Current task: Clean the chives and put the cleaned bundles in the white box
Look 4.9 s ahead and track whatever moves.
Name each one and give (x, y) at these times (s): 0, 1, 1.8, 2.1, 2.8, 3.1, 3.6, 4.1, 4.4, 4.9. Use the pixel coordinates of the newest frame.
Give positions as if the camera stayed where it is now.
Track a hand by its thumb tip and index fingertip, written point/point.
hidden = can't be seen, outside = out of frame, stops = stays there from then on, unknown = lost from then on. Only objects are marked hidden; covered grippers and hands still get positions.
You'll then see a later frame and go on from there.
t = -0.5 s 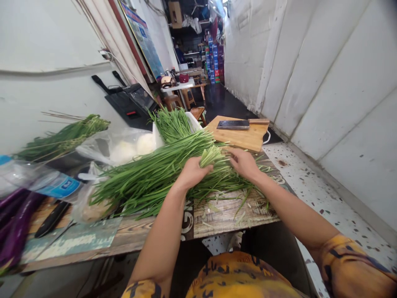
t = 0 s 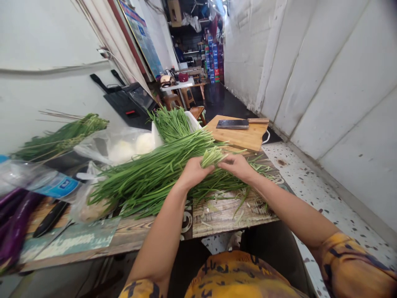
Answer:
left hand: (214, 167)/(214, 167) (213, 166)/(211, 171) (212, 164)/(211, 167) (212, 164)/(209, 158) (213, 166)/(215, 162) (213, 166)/(213, 165) (212, 165)/(211, 162) (212, 164)/(214, 160) (211, 163)/(211, 156) (211, 162)/(211, 157)
right hand: (217, 165)/(217, 167) (231, 155)/(234, 160) (230, 153)/(236, 160) (226, 166)/(227, 168) (218, 165)/(219, 166) (217, 166)/(219, 171) (229, 162)/(229, 157) (220, 158)/(221, 164) (229, 151)/(237, 160) (229, 159)/(227, 161)

